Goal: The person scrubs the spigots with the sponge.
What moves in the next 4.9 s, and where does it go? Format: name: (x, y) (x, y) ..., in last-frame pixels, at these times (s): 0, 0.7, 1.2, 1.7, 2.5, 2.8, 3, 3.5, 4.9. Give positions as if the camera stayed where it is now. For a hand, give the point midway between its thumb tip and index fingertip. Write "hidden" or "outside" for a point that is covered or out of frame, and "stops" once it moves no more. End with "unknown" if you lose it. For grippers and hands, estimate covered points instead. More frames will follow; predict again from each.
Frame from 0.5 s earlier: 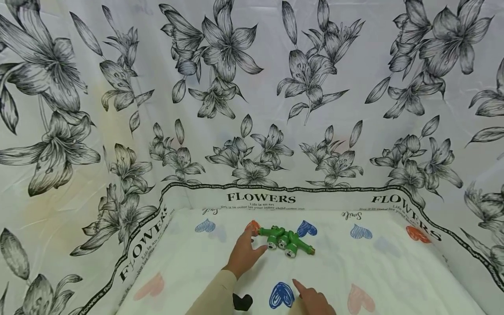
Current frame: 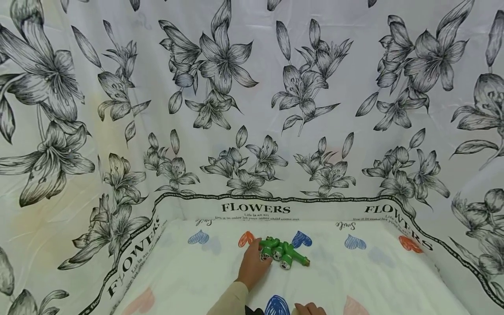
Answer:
green spigot: (267, 249) (267, 248) (255, 243) (266, 245) (280, 247) (285, 253) (285, 253) (279, 238) (280, 254)
beige sponge: hidden (306, 280) (312, 261) (300, 256) (293, 253) (302, 248) (303, 249) (289, 258) (292, 255)
left hand: (262, 250) (262, 251) (248, 239) (256, 231) (274, 235) stops

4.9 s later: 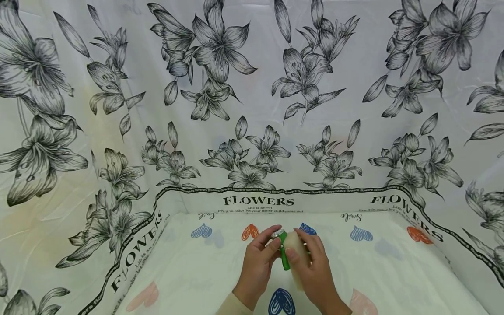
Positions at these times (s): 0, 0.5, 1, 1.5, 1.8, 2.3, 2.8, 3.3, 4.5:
green spigot: (283, 249) (279, 235) (286, 254) (288, 256) (287, 256) (279, 242) (282, 249) stops
beige sponge: (295, 251) (288, 255) (300, 252) (305, 252) (299, 254) (293, 256) (300, 254) (309, 248) (303, 254)
left hand: (276, 234) (273, 232) (278, 237) (281, 240) (279, 239) (272, 237) (275, 244) stops
right hand: (286, 240) (278, 247) (290, 240) (297, 242) (290, 245) (285, 246) (291, 241) (299, 236) (298, 239)

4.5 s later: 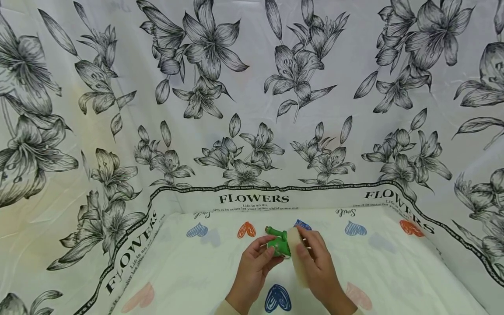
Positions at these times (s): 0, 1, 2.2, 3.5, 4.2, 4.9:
green spigot: (280, 248) (286, 251) (280, 250) (284, 252) (286, 252) (292, 257)
beige sponge: (297, 249) (308, 242) (298, 252) (303, 247) (301, 247) (306, 244)
left hand: (270, 243) (273, 247) (271, 246) (274, 247) (279, 255) (289, 264)

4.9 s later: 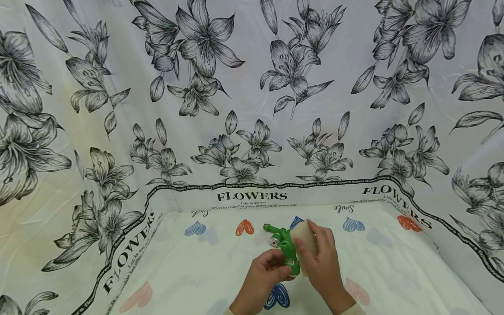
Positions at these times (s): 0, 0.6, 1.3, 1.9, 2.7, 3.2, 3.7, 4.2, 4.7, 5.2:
green spigot: (290, 255) (287, 254) (276, 255) (286, 255) (280, 252) (280, 252) (288, 257) (282, 255) (274, 241) (275, 241)
beige sponge: (304, 242) (301, 242) (285, 249) (299, 245) (292, 250) (292, 250) (302, 245) (295, 252) (290, 253) (288, 252)
left hand: (287, 262) (284, 261) (280, 259) (284, 263) (283, 262) (283, 263) (285, 266) (282, 264) (275, 251) (274, 251)
right hand: (297, 230) (294, 231) (277, 238) (293, 235) (284, 238) (283, 239) (294, 236) (286, 242) (284, 244) (281, 244)

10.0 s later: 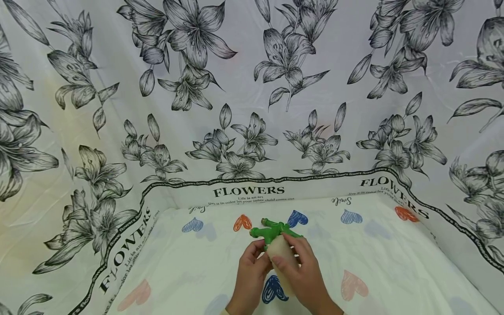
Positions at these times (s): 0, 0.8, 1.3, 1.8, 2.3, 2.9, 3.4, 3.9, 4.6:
green spigot: (269, 234) (272, 236) (271, 238) (267, 245) (270, 251) (266, 249) (270, 251) (268, 245) (270, 245)
beige sponge: (281, 253) (285, 250) (283, 253) (288, 249) (293, 253) (287, 252) (293, 252) stops
right hand: (273, 244) (278, 240) (275, 244) (282, 239) (289, 235) (284, 237) (289, 234) stops

